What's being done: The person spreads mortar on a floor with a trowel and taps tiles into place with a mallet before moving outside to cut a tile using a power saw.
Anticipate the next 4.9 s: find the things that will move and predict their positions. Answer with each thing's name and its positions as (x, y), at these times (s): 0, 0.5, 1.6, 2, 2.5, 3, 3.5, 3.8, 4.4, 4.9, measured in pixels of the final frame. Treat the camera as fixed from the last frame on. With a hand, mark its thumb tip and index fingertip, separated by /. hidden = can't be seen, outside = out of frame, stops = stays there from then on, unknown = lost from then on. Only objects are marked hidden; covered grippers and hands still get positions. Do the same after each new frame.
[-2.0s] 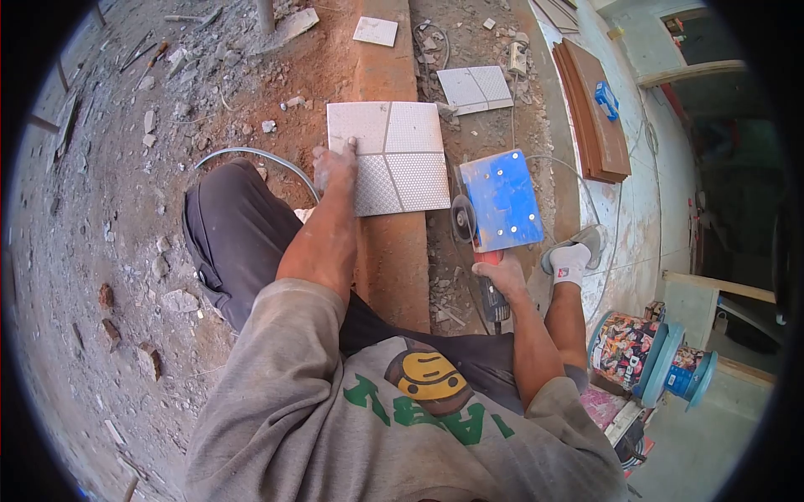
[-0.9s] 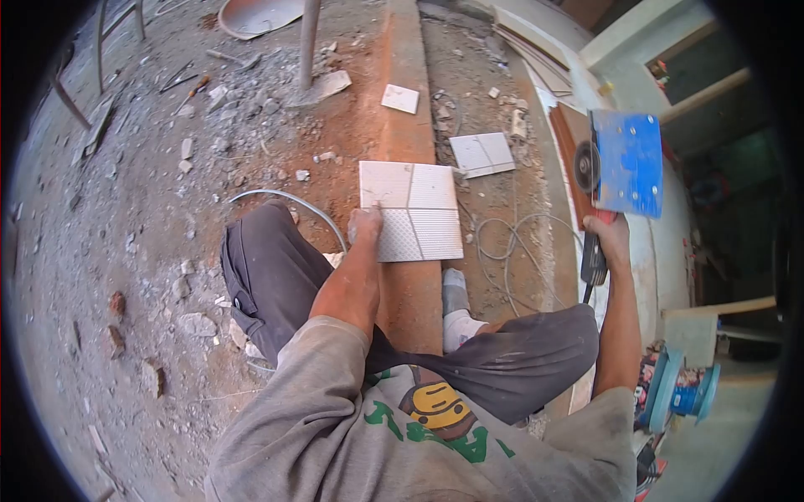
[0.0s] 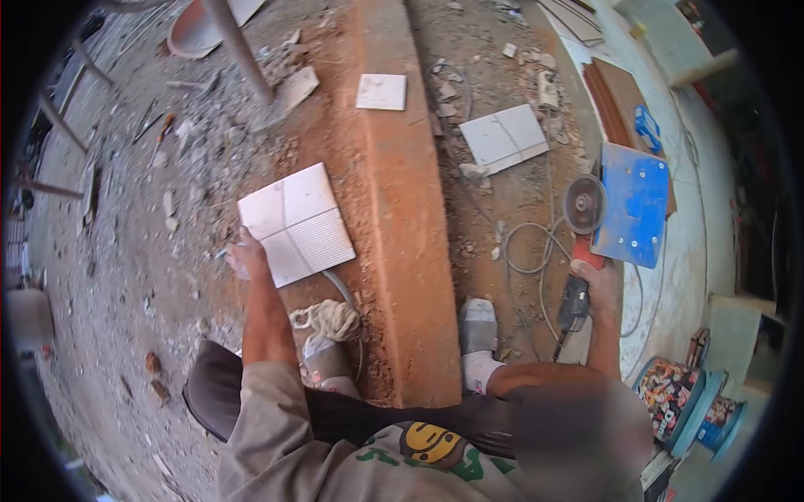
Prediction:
angle grinder with blue guard plate: (612, 223) (607, 226) (612, 248) (631, 260) (613, 262) (603, 259) stops
rectangular white patterned tile: (504, 138) (504, 138) (508, 144) (423, 213) (417, 226) (419, 227) (416, 225) (415, 228) (394, 234) (387, 243)
left hand: (248, 224)/(248, 244) (485, 133)/(471, 122) (502, 110)/(485, 116) (403, 176)/(387, 183) (376, 220)/(362, 204) (398, 207)/(387, 200) (460, 190)/(443, 168) (467, 186)/(450, 164) (451, 182)/(431, 170) (312, 220)/(319, 236)
right hand: (581, 264)/(589, 244) (578, 261)/(585, 248) (581, 280)/(591, 261) (556, 380)/(559, 360) (575, 296)/(580, 275) (566, 298)/(573, 274) (569, 298)/(579, 273) stops

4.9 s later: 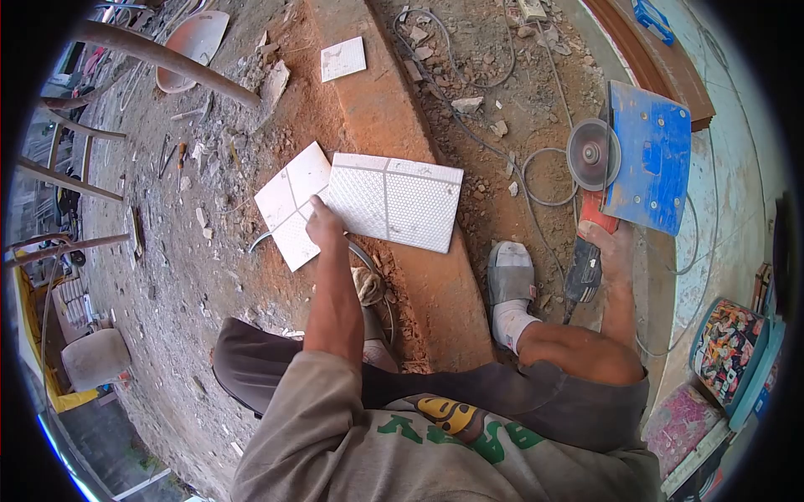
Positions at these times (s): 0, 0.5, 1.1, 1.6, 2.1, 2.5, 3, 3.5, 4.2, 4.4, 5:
angle grinder with blue guard plate: (626, 177) (618, 178) (615, 175) (617, 177) (619, 177) (619, 176) (604, 183) (558, 180) (554, 185) stops
rectangular white patterned tile: (392, 201) (394, 207) (393, 202) (388, 204) (363, 234) (407, 193) (412, 189) (420, 181) stops
left hand: (307, 197)/(324, 210) (419, 187)/(407, 159) (433, 186)/(425, 159) (448, 197)/(429, 165) (414, 218)/(407, 204) (448, 144)/(438, 133) (357, 200)/(325, 207) (380, 195)/(371, 199) stops
right hand: (588, 227)/(595, 203) (580, 234)/(593, 199) (579, 228)/(589, 200) (581, 230)/(589, 204) (581, 234)/(586, 207) (582, 230)/(598, 196) (573, 241)/(586, 207) (551, 243)/(559, 215) (551, 248)/(560, 222) stops

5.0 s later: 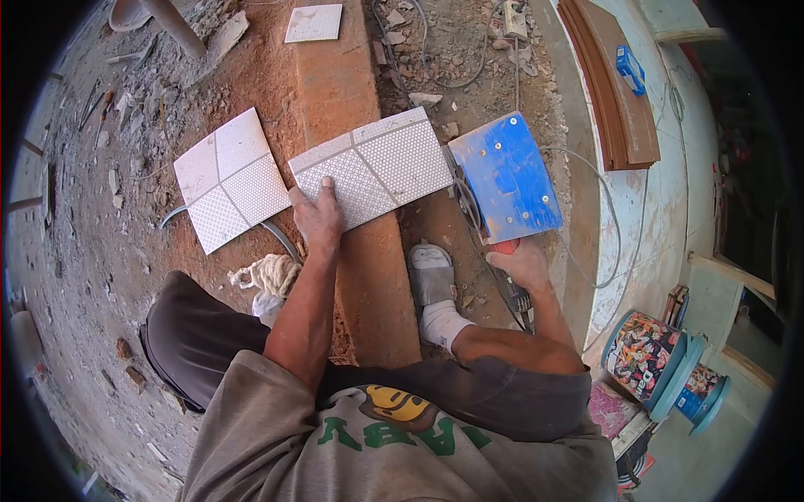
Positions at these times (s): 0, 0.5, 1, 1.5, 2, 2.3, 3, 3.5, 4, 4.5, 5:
angle grinder with blue guard plate: (500, 198) (500, 195) (501, 197) (501, 191) (500, 195) (497, 194) (499, 185) (494, 180) (499, 186) (497, 174) (492, 168)
right hand: (492, 258)/(502, 233) (492, 258)/(501, 235) (491, 257)/(502, 235) (491, 253)/(505, 228) (491, 256)/(502, 231) (490, 254)/(500, 228) (487, 248)/(501, 218) (483, 240)/(501, 209) (490, 248)/(504, 214) (487, 236)/(502, 203) (483, 230)/(497, 201)

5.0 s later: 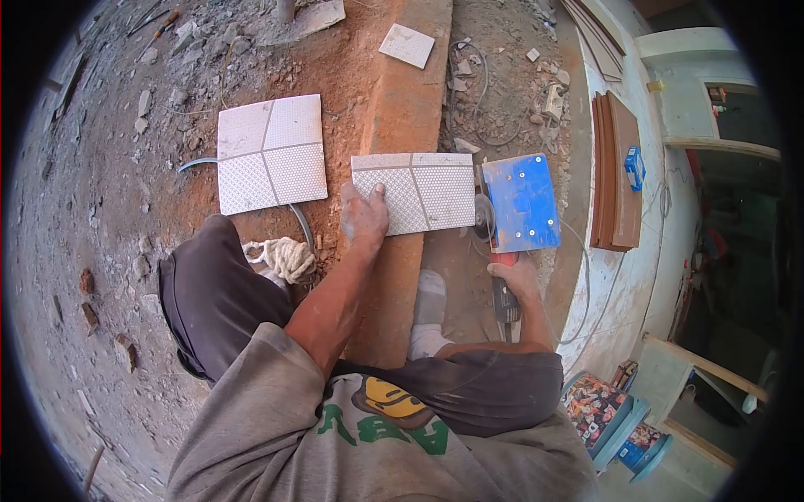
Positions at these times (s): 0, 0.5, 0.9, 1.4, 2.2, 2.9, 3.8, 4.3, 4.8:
angle grinder with blue guard plate: (513, 221) (512, 214) (512, 209) (512, 203) (513, 200) (511, 192) (513, 176) (512, 165) (511, 162)
right hand: (494, 268)/(507, 248) (494, 261)/(509, 236) (492, 256)/(508, 230) (495, 252)/(509, 228) (494, 250)/(508, 225) (493, 239)/(503, 219) (495, 222)/(507, 203) (494, 213)/(504, 197) (495, 208)/(505, 190)

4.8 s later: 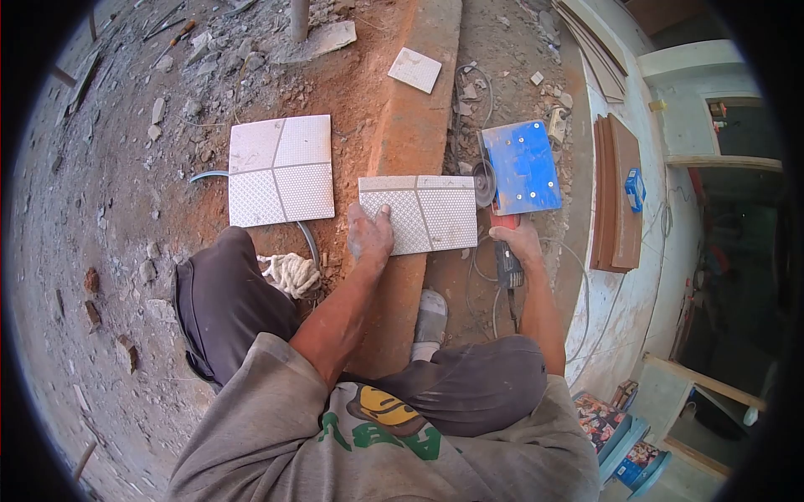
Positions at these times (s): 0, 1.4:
angle grinder with blue guard plate: (513, 186) (510, 264)
right hand: (495, 231)/(506, 213) (496, 313)/(507, 293)

